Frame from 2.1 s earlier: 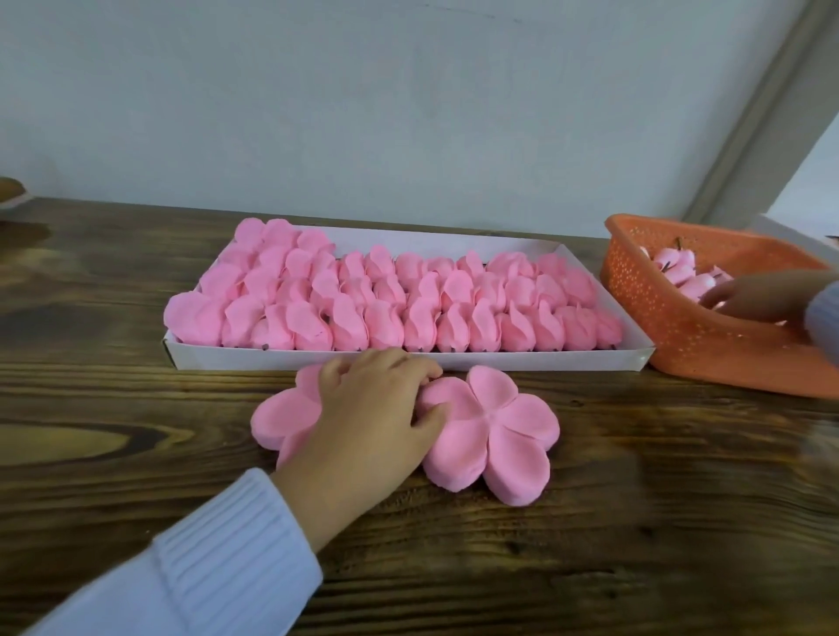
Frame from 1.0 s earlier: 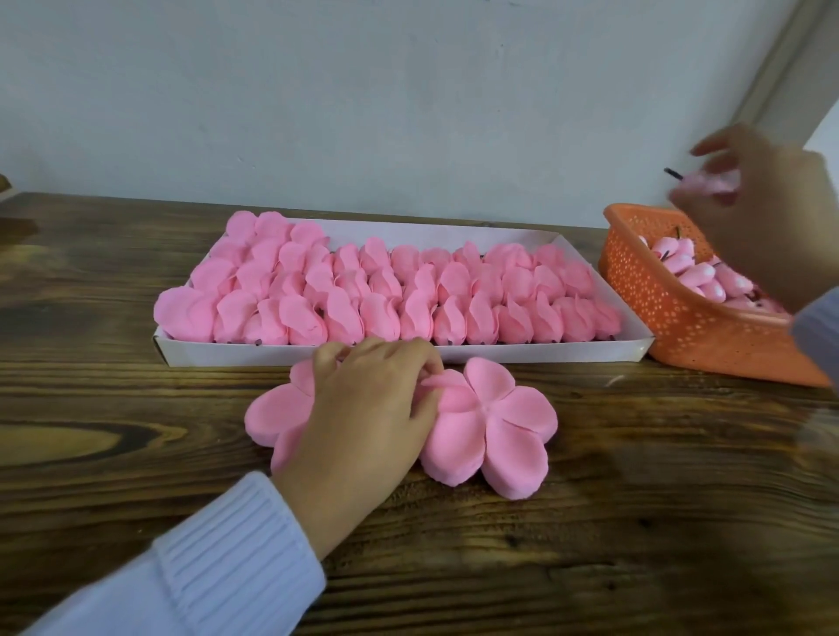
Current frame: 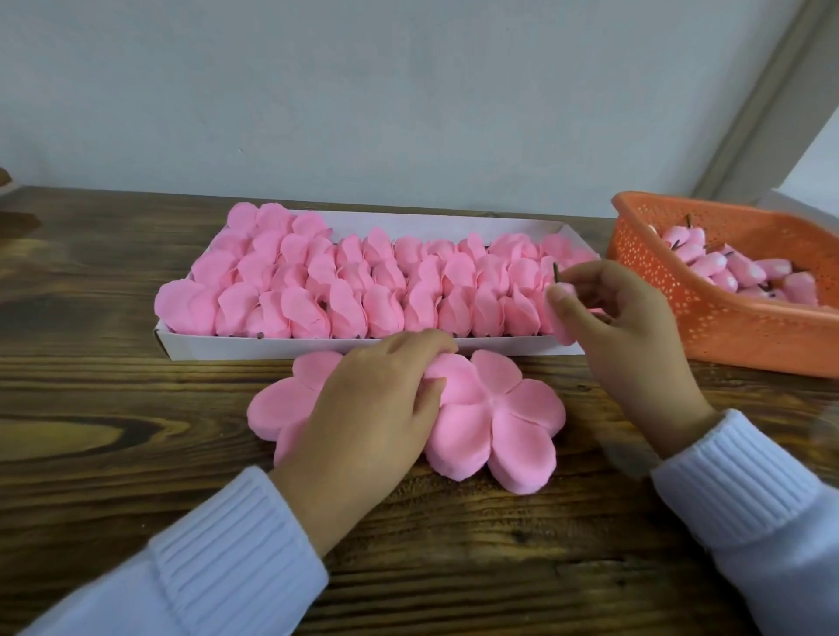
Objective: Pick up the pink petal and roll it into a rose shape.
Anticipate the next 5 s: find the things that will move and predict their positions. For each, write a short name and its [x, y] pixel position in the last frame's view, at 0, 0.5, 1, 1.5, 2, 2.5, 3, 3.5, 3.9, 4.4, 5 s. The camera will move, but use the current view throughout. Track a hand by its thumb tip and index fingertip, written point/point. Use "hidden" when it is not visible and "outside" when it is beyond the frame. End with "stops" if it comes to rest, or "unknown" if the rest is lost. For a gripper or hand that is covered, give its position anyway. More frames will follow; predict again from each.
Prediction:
pink rose bud with wire stem: [561, 312] [554, 319] [551, 321] [551, 323] [552, 324] [551, 323] [570, 309] [544, 318] [524, 334] [549, 318] [496, 349]
pink five-lobed petal sheet: [493, 405] [493, 405] [493, 405] [493, 405] [493, 405] [494, 404] [492, 397] [460, 365] [472, 357] [457, 364] [446, 367]
left hand: [435, 380]/[459, 354] [432, 386]/[456, 365] [433, 383]/[452, 376] [437, 371]/[461, 360] [424, 383]/[452, 376] [429, 389]/[452, 377] [461, 351]/[449, 363] [398, 316]/[419, 329] [432, 320]/[472, 329] [434, 359]/[460, 354] [425, 353]/[454, 352]
right hand: [551, 285]/[552, 284] [542, 292]/[540, 291] [540, 294]/[541, 294] [538, 294]/[539, 293] [539, 296]/[542, 295] [541, 295]/[540, 297] [555, 286]/[563, 274] [531, 328]/[517, 314] [506, 353]/[500, 328] [501, 334]/[529, 299] [467, 366]/[482, 327]

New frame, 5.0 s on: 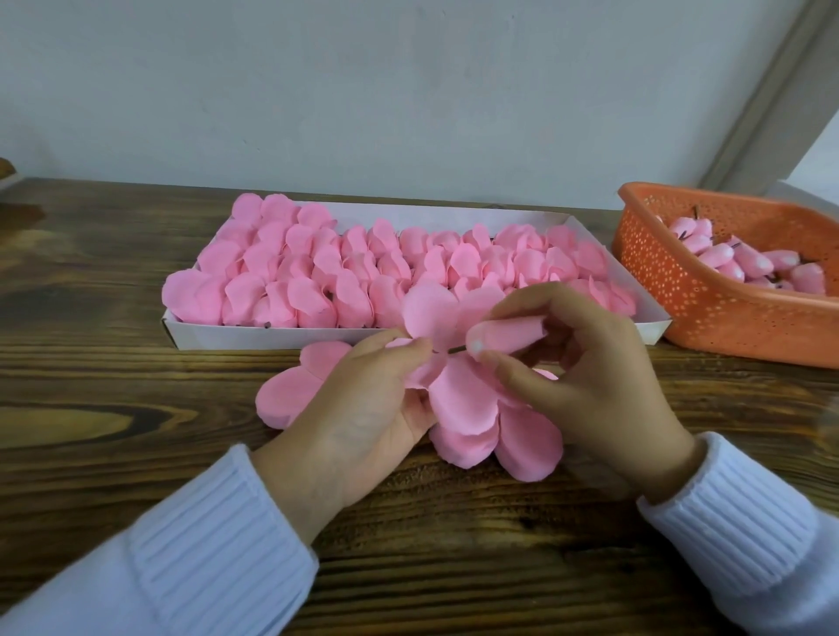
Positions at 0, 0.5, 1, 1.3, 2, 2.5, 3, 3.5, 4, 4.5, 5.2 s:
pink rose bud with wire stem: [505, 337] [496, 347] [479, 355] [480, 342] [441, 373] [454, 387] [465, 338] [445, 340] [434, 336] [465, 363] [432, 340]
pink five-lobed petal sheet: [454, 355] [450, 366] [453, 374] [463, 368] [470, 377] [480, 385] [493, 370] [480, 381] [476, 378] [497, 391] [471, 370]
left hand: [432, 342]/[461, 342] [431, 335]/[463, 329] [439, 320]/[506, 336] [478, 370]/[512, 337] [495, 379]/[504, 358] [504, 422]/[460, 278] [497, 399]/[503, 340] [484, 345]/[504, 368] [480, 332]/[506, 326] [523, 382]/[534, 396] [487, 343]/[505, 351]
right hand: [475, 354]/[491, 315] [475, 371]/[480, 305] [465, 380]/[477, 334] [467, 373]/[476, 328] [459, 389]/[447, 348] [477, 382]/[479, 278] [480, 370]/[485, 296] [493, 332]/[476, 332] [506, 328]/[501, 334] [507, 330]/[507, 342] [464, 379]/[489, 316]

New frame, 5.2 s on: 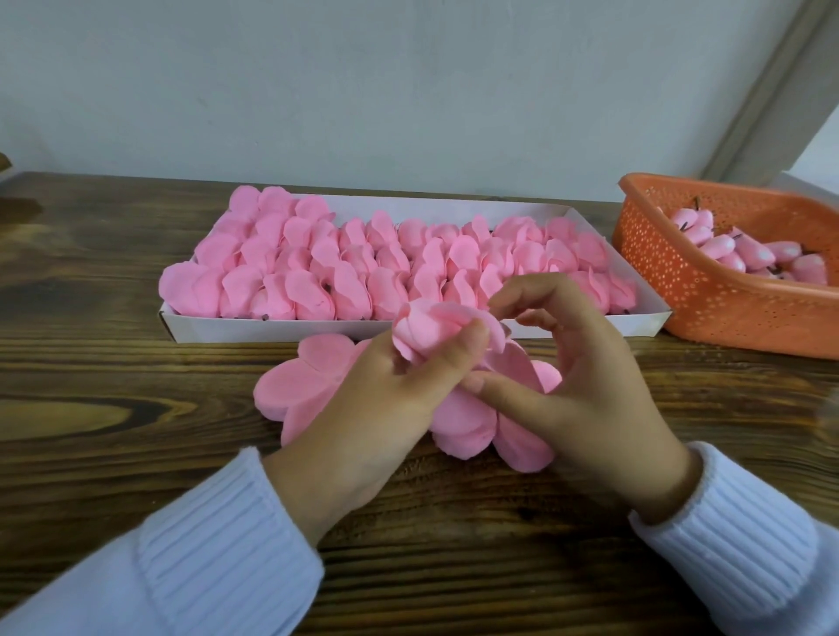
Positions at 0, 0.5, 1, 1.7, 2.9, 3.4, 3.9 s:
pink rose bud with wire stem: [430, 330] [442, 325] [429, 353] [411, 338] [401, 331] [444, 368] [405, 341]
pink five-lobed petal sheet: [469, 361] [470, 357] [462, 374] [466, 357] [464, 357] [487, 356] [466, 358]
left hand: [485, 332]/[503, 342] [491, 327]/[502, 311] [508, 367]/[524, 337] [484, 316]/[499, 262] [470, 302]/[507, 313] [525, 366]/[532, 386] [481, 325]/[499, 351]
right hand: [463, 369]/[487, 306] [462, 350]/[463, 309] [459, 368]/[430, 352] [511, 302]/[479, 342] [488, 342]/[500, 347] [496, 330]/[504, 350] [499, 354]/[505, 312]

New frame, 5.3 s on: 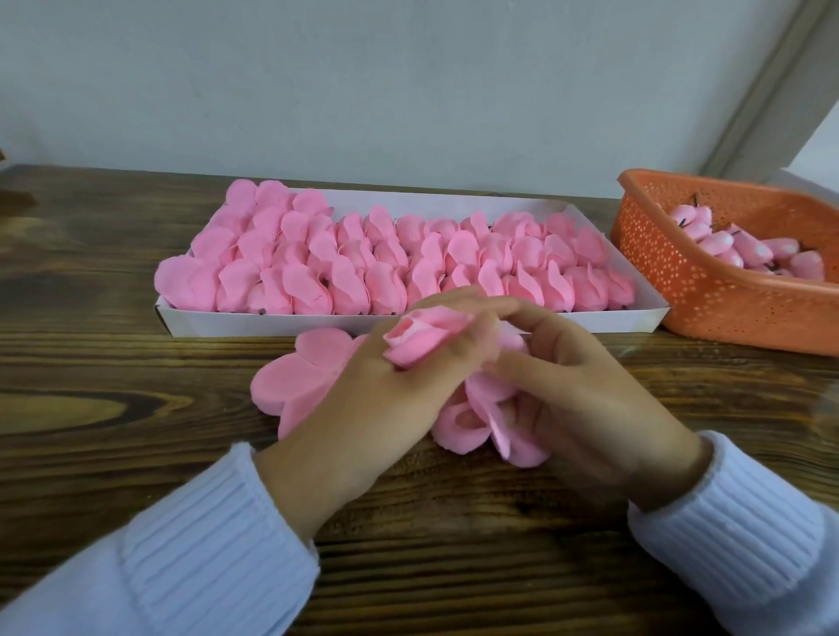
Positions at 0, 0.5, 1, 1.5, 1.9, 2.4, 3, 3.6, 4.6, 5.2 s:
pink rose bud with wire stem: [422, 336] [403, 319] [388, 313] [385, 324] [415, 336] [428, 350] [406, 329] [443, 346] [435, 348] [440, 353]
pink five-lobed petal sheet: [482, 366] [463, 331] [446, 335] [442, 340] [458, 339] [457, 331] [453, 339] [467, 341] [468, 337] [467, 346]
left hand: [511, 318]/[542, 307] [470, 286]/[489, 306] [439, 270]/[465, 306] [410, 272]/[477, 312] [482, 315]/[493, 322] [500, 346]/[512, 317] [485, 317]/[493, 359] [544, 362]/[552, 323] [525, 340]/[524, 353] [526, 420]/[520, 376]
right hand: [470, 353]/[442, 319] [484, 331]/[487, 344] [482, 344]/[479, 334] [493, 353]/[491, 347] [483, 334]/[491, 332] [482, 336]/[468, 319] [446, 382]/[480, 333] [457, 371]/[431, 318] [497, 327]/[548, 269] [499, 339]/[471, 287]

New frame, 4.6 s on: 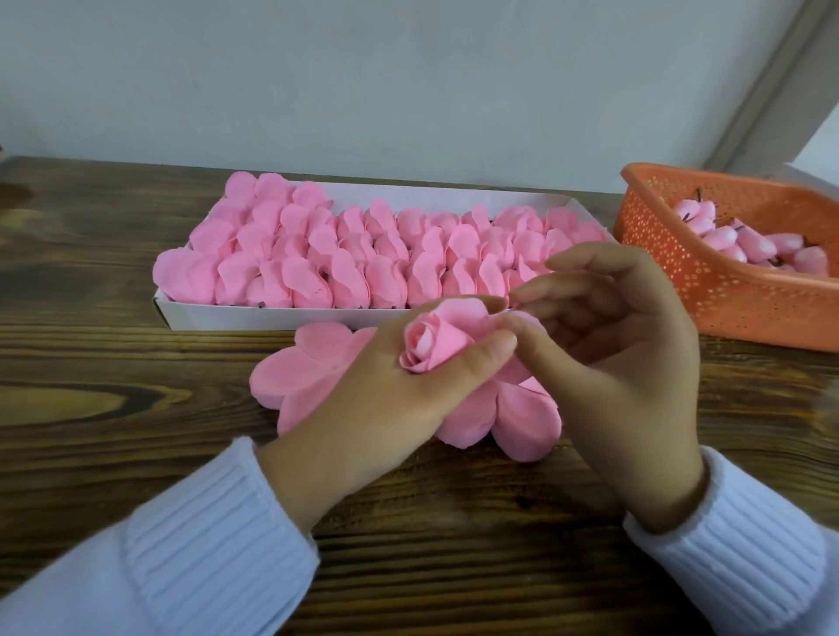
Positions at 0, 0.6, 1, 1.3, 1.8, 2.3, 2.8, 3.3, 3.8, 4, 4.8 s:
pink rose bud with wire stem: [435, 341] [441, 346] [434, 340] [403, 316] [429, 335] [415, 337] [415, 336] [421, 344] [313, 297] [313, 301] [376, 324]
pink five-lobed petal sheet: [469, 330] [468, 339] [458, 340] [426, 333] [442, 333] [425, 340] [423, 338] [431, 344] [316, 298] [317, 302] [386, 333]
left hand: [527, 333]/[526, 347] [528, 414]/[521, 370] [529, 362]/[511, 360] [465, 281]/[469, 337] [518, 354]/[526, 352] [509, 337]/[503, 377] [506, 325]/[501, 365] [519, 334]/[511, 388] [290, 212]/[309, 265] [292, 222]/[310, 271] [394, 246]/[401, 326]
right hand: [499, 320]/[551, 261] [501, 332]/[473, 279] [464, 353]/[434, 294] [492, 321]/[478, 297] [468, 355]/[423, 378] [459, 365]/[420, 360] [450, 368]/[433, 372] [457, 362]/[422, 392] [405, 393]/[401, 383] [376, 402]/[393, 411] [391, 400]/[413, 419]

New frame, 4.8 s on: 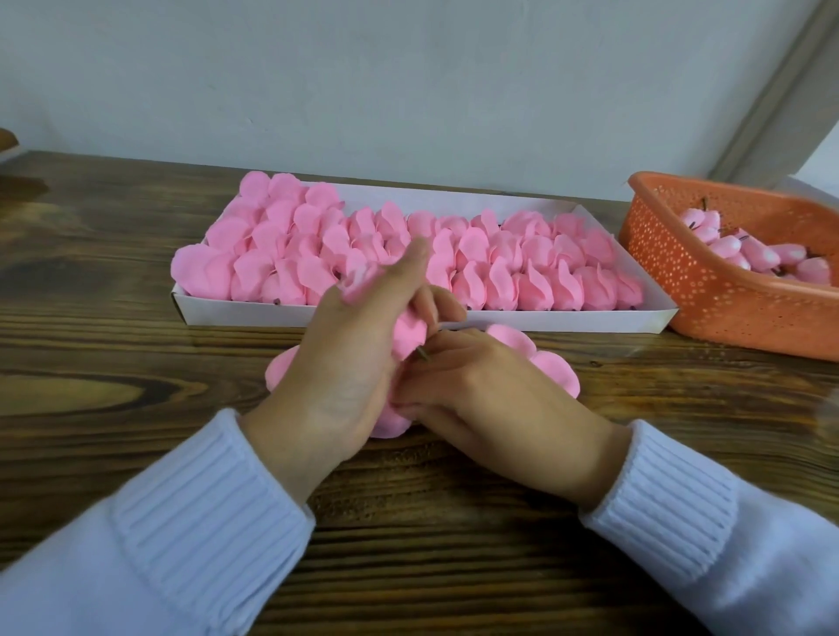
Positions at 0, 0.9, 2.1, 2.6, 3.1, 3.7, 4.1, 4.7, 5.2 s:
pink rose bud with wire stem: [397, 321] [385, 319] [395, 338] [377, 297] [366, 296] [391, 315] [400, 319] [423, 316] [439, 348]
pink five-lobed petal sheet: [406, 330] [391, 326] [399, 342] [384, 303] [382, 307] [423, 332] [429, 333] [432, 315] [452, 351]
pink five-lobed petal sheet: [374, 400] [382, 401] [502, 321] [475, 329] [483, 320] [459, 355] [459, 352] [466, 374] [478, 409]
left hand: [417, 246]/[421, 324] [400, 246]/[404, 310] [426, 270]/[424, 321] [435, 266]/[460, 296] [413, 236]/[455, 273] [415, 253]/[461, 266] [431, 262]/[472, 241] [483, 294]/[400, 200] [536, 373]/[542, 315]
right hand: [404, 397]/[425, 417] [409, 400]/[405, 408] [514, 267]/[533, 237] [480, 323]/[482, 264] [471, 318]/[488, 309] [458, 337]/[455, 353] [464, 328]/[452, 334] [432, 368]/[424, 321] [446, 394]/[416, 348]

